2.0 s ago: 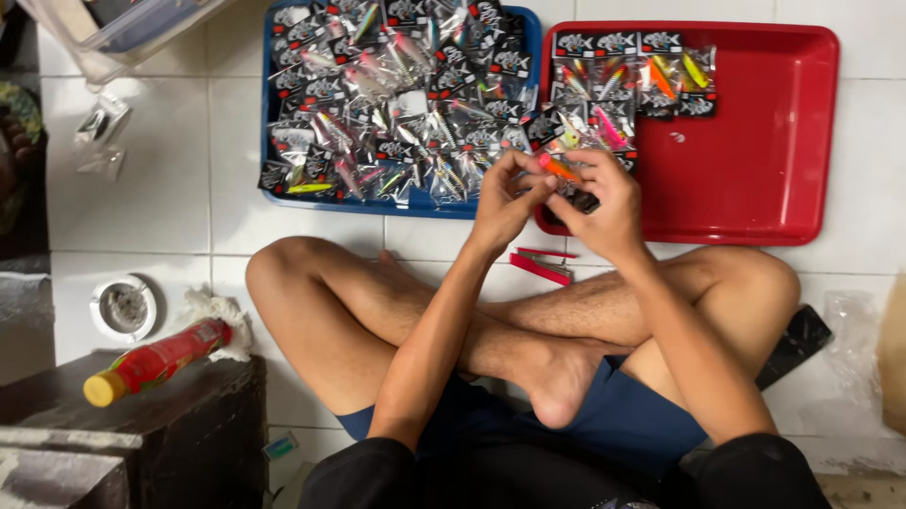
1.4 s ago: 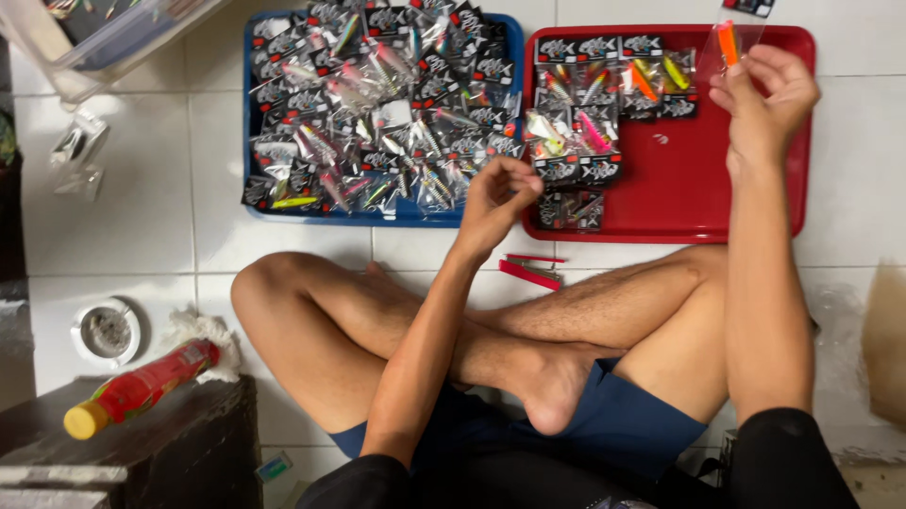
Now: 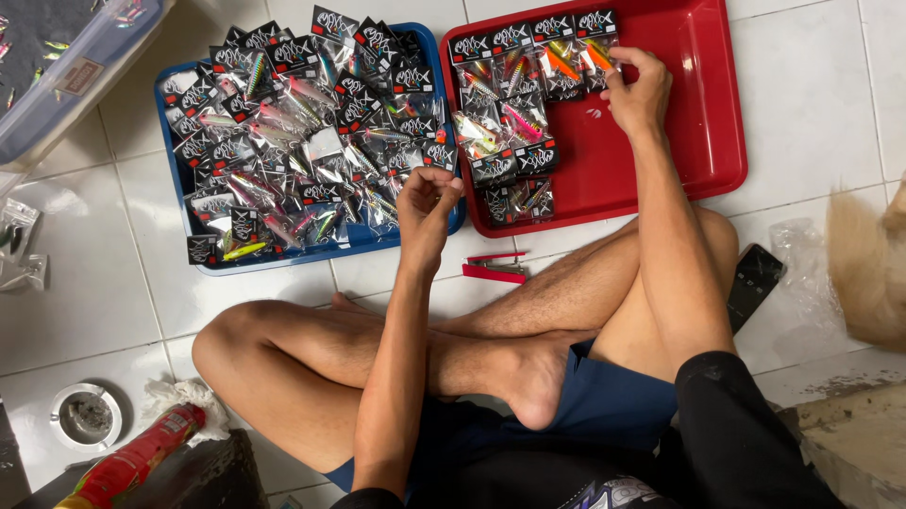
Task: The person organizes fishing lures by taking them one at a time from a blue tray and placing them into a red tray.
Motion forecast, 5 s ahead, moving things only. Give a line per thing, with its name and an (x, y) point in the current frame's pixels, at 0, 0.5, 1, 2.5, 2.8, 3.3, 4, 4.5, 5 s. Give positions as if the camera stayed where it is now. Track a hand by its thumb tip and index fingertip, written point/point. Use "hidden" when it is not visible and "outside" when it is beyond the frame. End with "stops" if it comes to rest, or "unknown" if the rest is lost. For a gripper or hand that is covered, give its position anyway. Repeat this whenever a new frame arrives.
yellow and orange lure packet: (437, 136) (437, 136) (437, 136) (432, 138) (414, 150) (445, 156) (444, 147) (447, 134) (426, 137)
left hand: (460, 189)/(452, 188) (454, 188)/(447, 187) (461, 189)/(451, 190) (473, 175)/(465, 139) (422, 165)/(418, 133) (432, 164)/(430, 139) (429, 149)/(435, 136) (425, 135)/(433, 130) (391, 139)/(411, 133)
right hand: (609, 69)/(608, 51) (615, 54)/(623, 35) (603, 58)/(610, 32) (633, 114)/(618, 104) (623, 109)/(611, 101) (522, 161)/(511, 149) (479, 189)/(478, 171) stops

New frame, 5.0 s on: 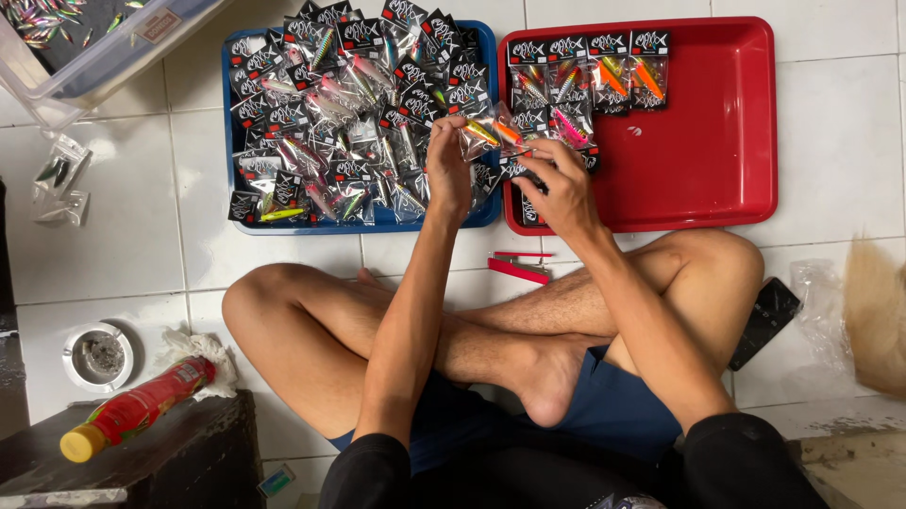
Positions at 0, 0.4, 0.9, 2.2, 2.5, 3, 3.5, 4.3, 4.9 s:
yellow and orange lure packet: (478, 127) (507, 131) (516, 127) (527, 130) (528, 129) (528, 130) (528, 130) (523, 136) (579, 129)
left hand: (445, 124)/(463, 122) (481, 134)/(496, 128) (483, 135)/(502, 128) (490, 140)/(513, 133) (490, 141)/(512, 133) (489, 140)/(513, 134) (489, 138)/(513, 130) (515, 145)/(510, 136) (535, 176)/(519, 144)
right hand: (519, 183)/(522, 171) (539, 187)/(548, 168) (531, 189)/(544, 162) (572, 169)/(588, 137) (579, 168)/(590, 143) (599, 146)/(606, 135) (582, 150)/(588, 138) (614, 136)/(612, 125) (565, 167)/(573, 148)

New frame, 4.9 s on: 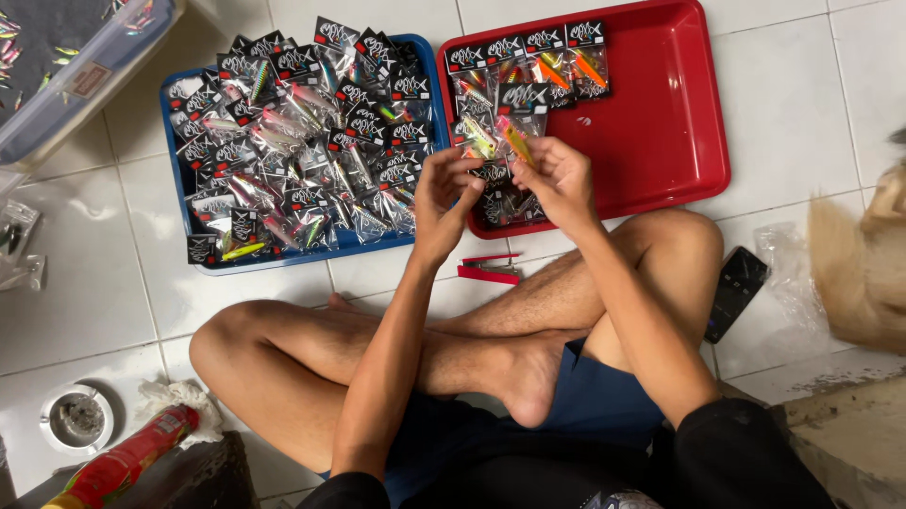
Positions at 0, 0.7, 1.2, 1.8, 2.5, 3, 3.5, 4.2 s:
yellow and orange lure packet: (518, 136) (492, 153) (485, 151) (490, 154) (619, 31) (594, 48) (604, 54) (450, 154)
left hand: (483, 187)/(464, 157) (487, 178)/(480, 164) (482, 183)/(488, 196) (478, 176)/(467, 163) (473, 171)/(461, 144) (468, 172)/(462, 158) (467, 173)/(462, 160) (455, 158)/(446, 152)
right hand: (513, 174)/(519, 153) (506, 183)/(512, 149) (556, 155)/(511, 159) (501, 196)/(503, 175) (628, 57)/(633, 30) (599, 69)/(601, 47) (620, 71)/(622, 45) (514, 160)/(482, 162)

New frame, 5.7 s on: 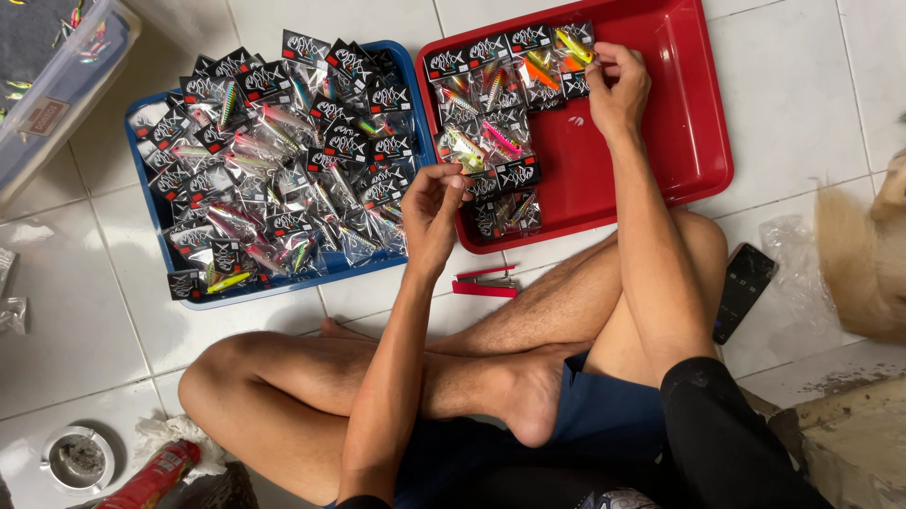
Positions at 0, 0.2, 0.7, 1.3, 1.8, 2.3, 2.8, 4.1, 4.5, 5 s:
pale orange lure packet: hidden hidden hidden (422, 208) (422, 208) (420, 209) (444, 222) (558, 143) (554, 140) (548, 138)
left hand: (460, 186)/(462, 180) (460, 186)/(462, 180) (461, 186)/(463, 179) (407, 184)/(429, 185) (297, 229)/(341, 230) (433, 267)/(429, 229) (449, 248)/(446, 236) (375, 220)/(374, 226) (384, 218)/(383, 225) (357, 218)/(356, 221)
right hand: (589, 66)/(593, 40) (578, 70)/(591, 39) (575, 67)/(593, 38) (602, 62)/(607, 44) (683, 91)/(625, 112) (587, 145)/(587, 131) (451, 252)/(432, 229) (551, 166)/(570, 143) (549, 164)/(567, 127) (542, 162)/(552, 122)

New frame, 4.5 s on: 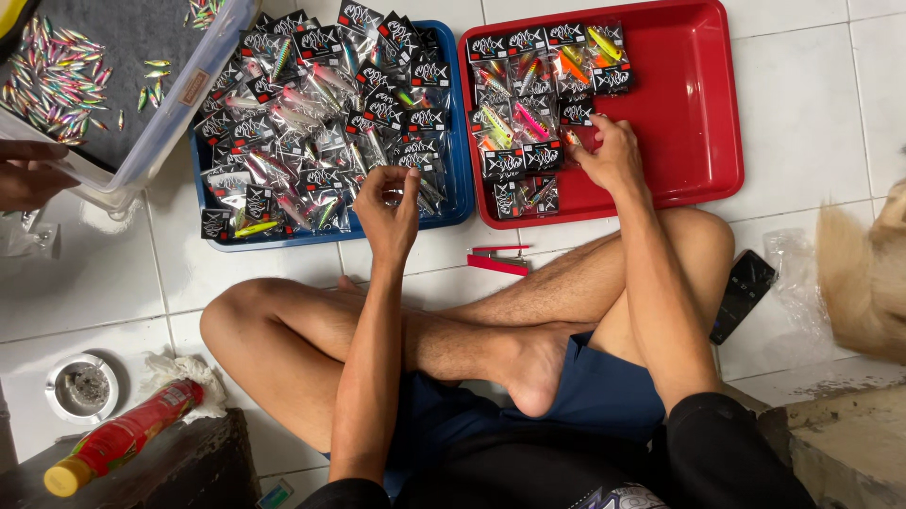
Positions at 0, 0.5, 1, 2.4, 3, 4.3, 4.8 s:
neon yellow lure packet: (246, 228) (246, 228) hidden (345, 184) (410, 173) (477, 172) (485, 183)
left hand: (416, 176)/(414, 183) (391, 173)/(389, 178) (232, 195)/(238, 186) (420, 201)/(377, 170) (418, 186)/(398, 171) (482, 202)/(460, 173) (499, 216)/(473, 164)
right hand: (571, 153)/(591, 121) (565, 151)/(578, 115) (590, 123)/(589, 110) (583, 121)/(589, 112) (602, 130)/(602, 118) (497, 195)/(487, 178) (498, 190)/(497, 181)

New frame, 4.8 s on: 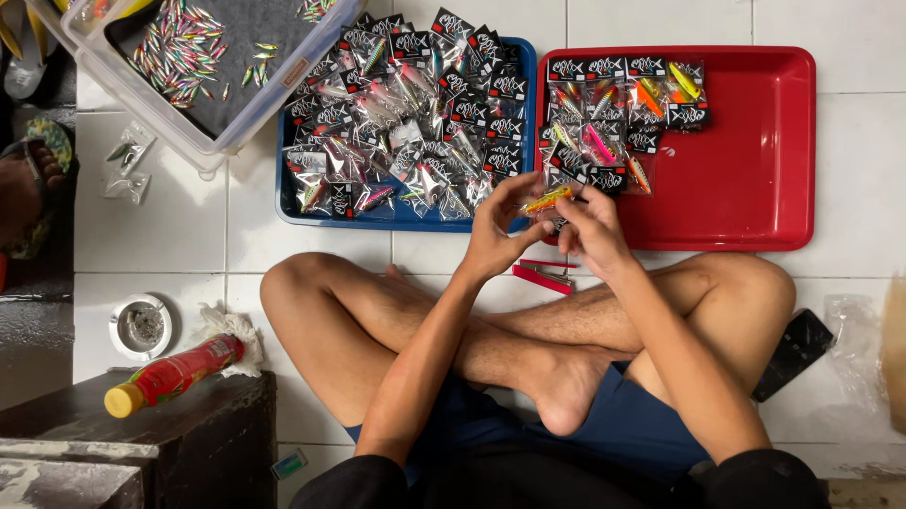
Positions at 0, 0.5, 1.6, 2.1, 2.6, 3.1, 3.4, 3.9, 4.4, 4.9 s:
neon yellow lure packet: (549, 199) (561, 225) (643, 159) (642, 158) (644, 157) (647, 159) (643, 159) stops
left hand: (558, 232)/(541, 179) (553, 234)/(560, 219) (541, 214)/(533, 199) (545, 217)/(538, 204) (546, 218)/(541, 205) (545, 219)/(540, 206) (545, 219)/(540, 207) (545, 221)/(540, 208) (542, 220)/(536, 206) (418, 154)/(397, 172)
right hand: (559, 209)/(558, 200) (562, 223)/(543, 240) (648, 166)/(657, 157) (651, 168)/(660, 165) (627, 174)/(666, 159) (632, 180)/(666, 158) (627, 180)/(660, 154) (656, 153)/(659, 156) (672, 146)/(662, 157) (678, 146)/(664, 152)

